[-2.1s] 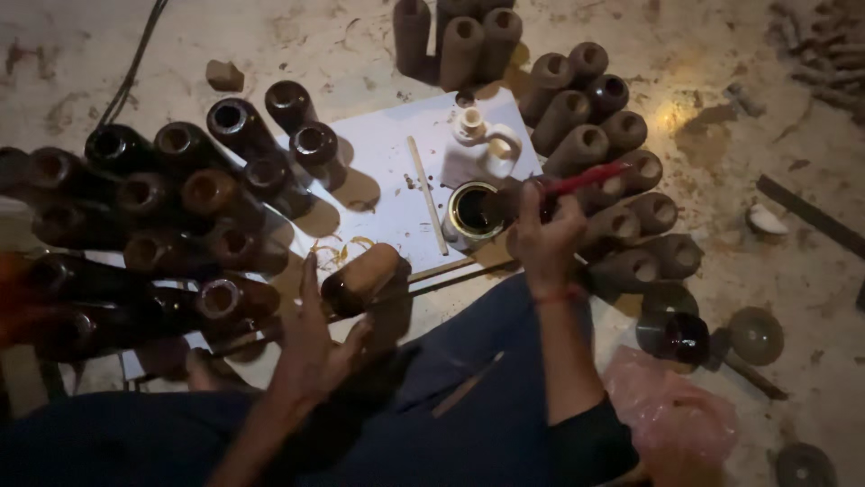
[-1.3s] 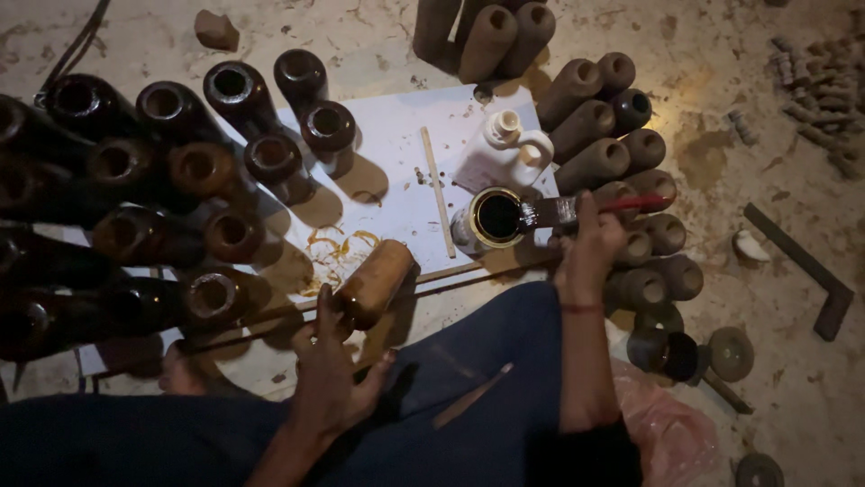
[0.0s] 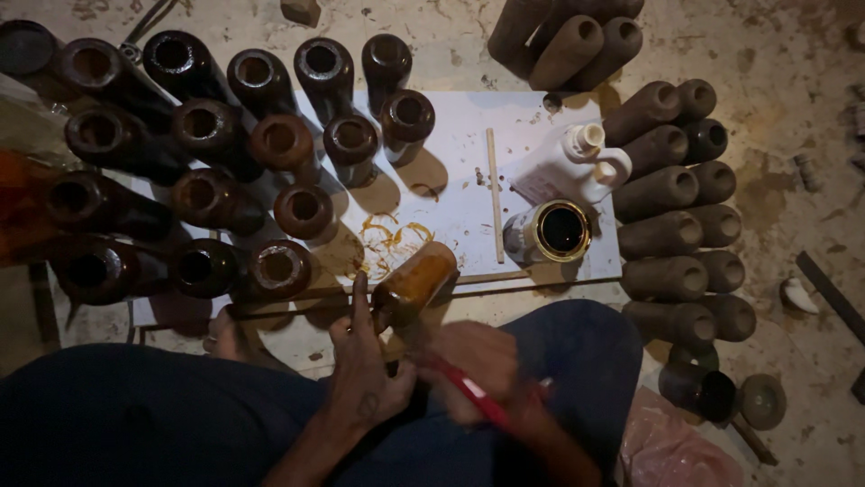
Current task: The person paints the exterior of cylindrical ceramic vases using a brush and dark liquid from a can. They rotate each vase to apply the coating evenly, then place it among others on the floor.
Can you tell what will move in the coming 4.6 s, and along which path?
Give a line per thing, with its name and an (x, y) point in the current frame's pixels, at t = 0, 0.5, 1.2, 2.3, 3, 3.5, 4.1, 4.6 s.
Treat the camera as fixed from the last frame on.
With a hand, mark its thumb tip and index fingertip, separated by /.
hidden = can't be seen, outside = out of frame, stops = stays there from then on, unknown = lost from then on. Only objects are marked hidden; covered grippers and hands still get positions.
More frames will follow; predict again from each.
red-handled paintbrush: (453, 376) (499, 344) (488, 236) (353, 325) (487, 253) (608, 151) (655, 24) (763, 29)
brown cylindrical vase: (415, 281) (419, 272) (379, 267) (319, 267) (323, 235) (337, 177) (364, 155) (362, 137)
left hand: (409, 363)/(356, 279) (404, 346)/(356, 262) (366, 338)/(300, 263) (303, 342)/(230, 255) (304, 318)/(231, 234) (338, 293)/(302, 185) (353, 278)/(349, 183) (355, 272)/(348, 162)
right hand: (439, 351)/(438, 333) (462, 332)/(459, 313) (469, 229)/(467, 229) (339, 310)/(347, 294) (471, 248)/(464, 248) (599, 134)/(582, 144) (611, 16)/(625, 37) outside/(713, 32)

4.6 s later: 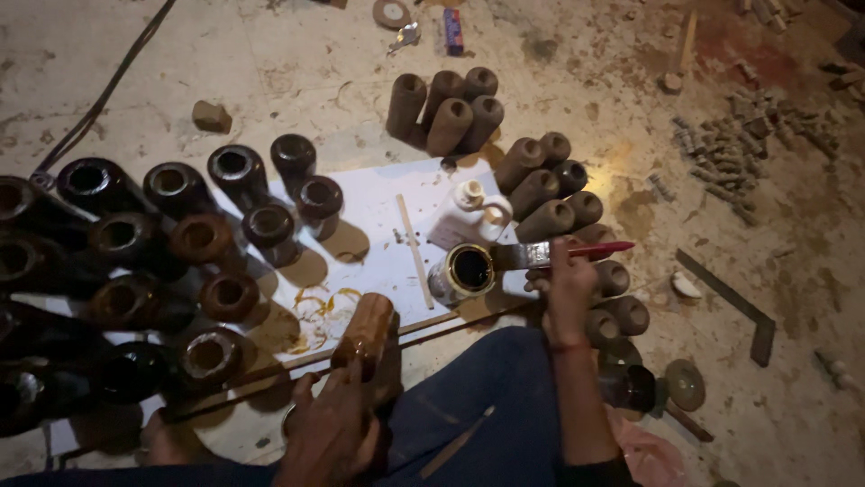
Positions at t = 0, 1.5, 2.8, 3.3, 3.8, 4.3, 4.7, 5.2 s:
red-handled paintbrush: (564, 253) (486, 341) (476, 339) (481, 333) (466, 330) (460, 301) (491, 294) (564, 269)
brown cylindrical vase: (365, 333) (407, 317) (413, 310) (396, 314) (381, 316) (360, 297) (406, 288) (394, 285)
left hand: (374, 422)/(360, 353) (416, 388)/(395, 329) (424, 385)/(405, 328) (404, 385)/(361, 323) (389, 382)/(336, 322) (381, 346)/(351, 265) (426, 321)/(427, 251) (450, 298)/(398, 233)
right hand: (558, 238)/(543, 252) (471, 345)/(455, 336) (459, 329)/(449, 326) (455, 330)/(443, 324) (457, 329)/(444, 325) (458, 296)/(446, 302) (494, 287)/(482, 305) (569, 253)/(548, 262)

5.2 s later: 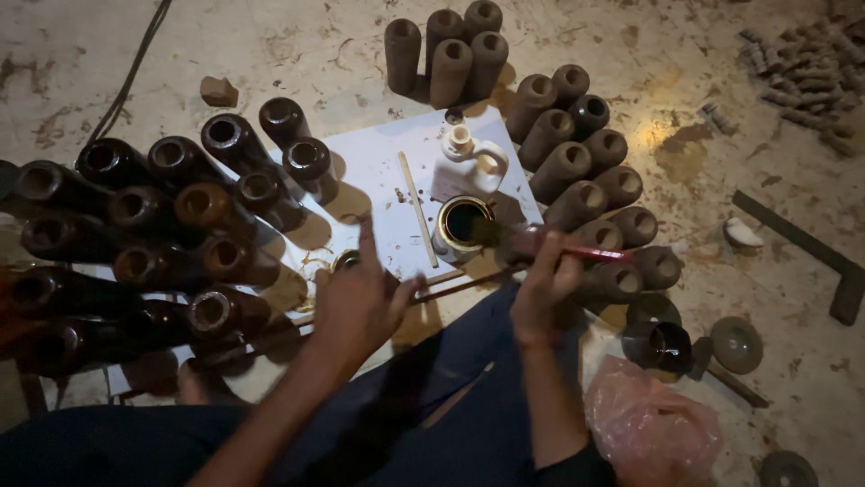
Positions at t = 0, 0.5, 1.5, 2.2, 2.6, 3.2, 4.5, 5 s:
red-handled paintbrush: (554, 248) (534, 191) (485, 305) (490, 360) (479, 319) (474, 312) (502, 323) (493, 311)
brown cylindrical vase: (355, 273) (362, 295) (406, 322) (414, 326) (414, 327) (416, 326) (412, 313) (407, 314)
left hand: (418, 285)/(359, 219) (382, 375)/(364, 324) (431, 409)/(421, 366) (434, 413)/(426, 376) (434, 417)/(426, 380) (432, 410)/(427, 374) (426, 401)/(416, 367) (424, 399)/(415, 364)
right hand: (557, 230)/(537, 240) (514, 185)/(526, 191) (471, 307)/(467, 302) (459, 345)/(447, 338) (460, 319)/(456, 307) (454, 304)/(447, 298) (473, 317)/(473, 301) (480, 306)/(467, 300)

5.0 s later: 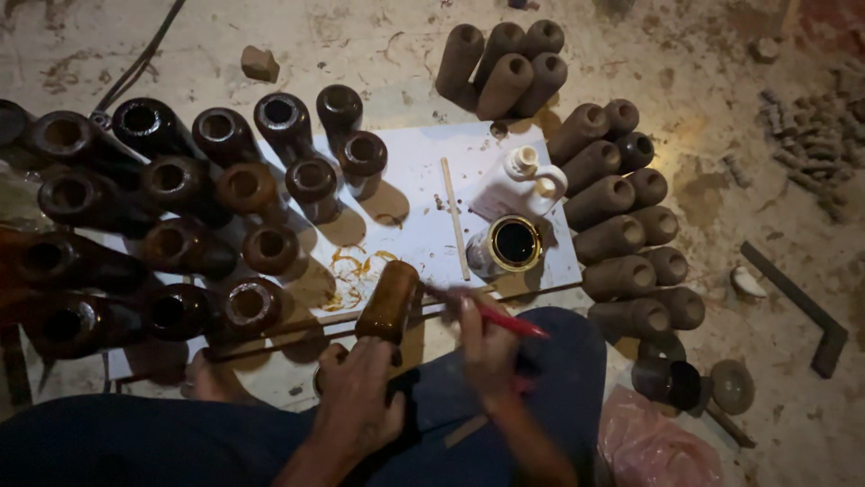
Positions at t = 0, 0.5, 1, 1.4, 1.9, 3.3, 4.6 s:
red-handled paintbrush: (482, 310) (461, 273) (438, 244) (496, 239) (484, 256) (442, 304) (462, 276)
brown cylindrical vase: (389, 303) (397, 299) (413, 287) (418, 276) (407, 266) (381, 253) (407, 271)
left hand: (397, 397)/(392, 358) (400, 398)/(400, 361) (417, 387)/(418, 346) (424, 370)/(424, 330) (411, 342)/(407, 309) (333, 315)/(335, 299) (400, 366)/(409, 318)
right hand: (469, 303)/(456, 295) (445, 271)/(441, 263) (421, 237)/(425, 236) (484, 238)/(473, 240) (468, 256)/(463, 246) (429, 299)/(423, 284) (448, 267)/(448, 253)

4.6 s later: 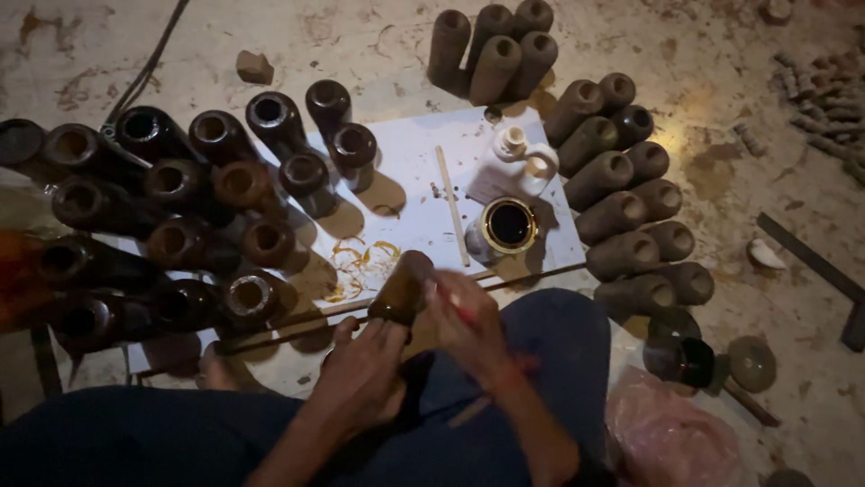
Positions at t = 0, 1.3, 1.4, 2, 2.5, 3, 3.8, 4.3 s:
red-handled paintbrush: (447, 296) (540, 264) (542, 266) (519, 275) (516, 273) (488, 280) (554, 250) (585, 198)
brown cylindrical vase: (401, 289) (397, 195) (406, 151) (370, 86) (377, 87) stops
brown cylindrical vase: (447, 49) (447, 49) (447, 49) (447, 49) (447, 49) (447, 7) outside (349, 260)
left hand: (396, 383)/(402, 337) (379, 152)/(371, 145) (392, 108)/(356, 94) (412, 77)/(371, 26) (400, 0)/outside outside outside (359, 299)/(320, 201)
right hand: (433, 289)/(433, 274) (551, 264)/(543, 253) (546, 266)/(543, 254) (532, 269)/(516, 259) (515, 276)/(516, 259) (496, 277)/(489, 268) (556, 245)/(560, 238) (558, 190)/(568, 188)

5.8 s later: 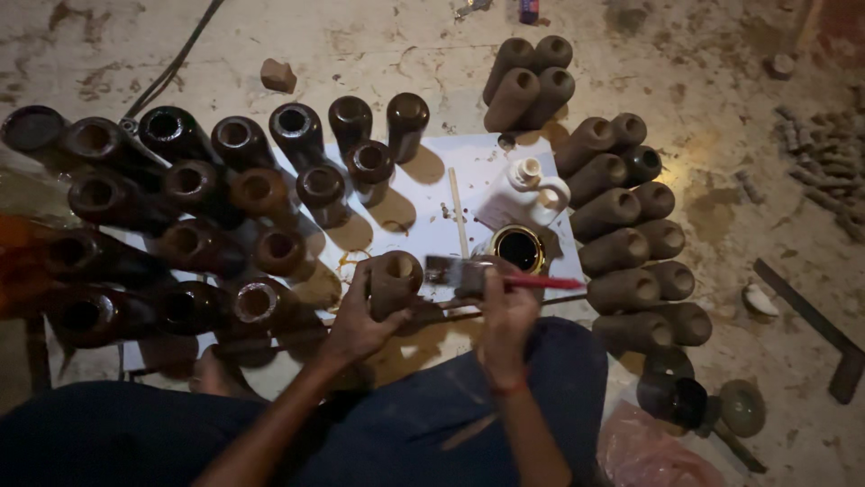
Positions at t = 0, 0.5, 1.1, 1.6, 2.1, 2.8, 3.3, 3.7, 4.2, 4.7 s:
red-handled paintbrush: (503, 277) (490, 292) (489, 296) (489, 322) (461, 343) (507, 315) (477, 330) (461, 355) (506, 332) (579, 248)
brown cylindrical vase: (393, 284) (391, 284) (398, 292) (402, 297) (399, 297) (407, 303) (406, 305) (404, 302) (398, 289) (400, 278)
left hand: (413, 316)/(389, 261) (414, 313)/(370, 264) (406, 324)/(384, 269) (393, 326)/(392, 272) (406, 325)/(391, 273) (392, 330)/(401, 281) (394, 302)/(402, 284) (389, 315)/(396, 280) (404, 314)/(385, 267) (409, 308)/(398, 270)
right hand: (492, 267)/(482, 264) (480, 282)/(470, 287) (469, 297)/(468, 290) (462, 299)/(461, 289) (443, 334)/(436, 319) (500, 311)/(486, 295) (465, 319)/(449, 308) (448, 342)/(444, 332) (494, 317)/(483, 309) (561, 241)/(564, 239)

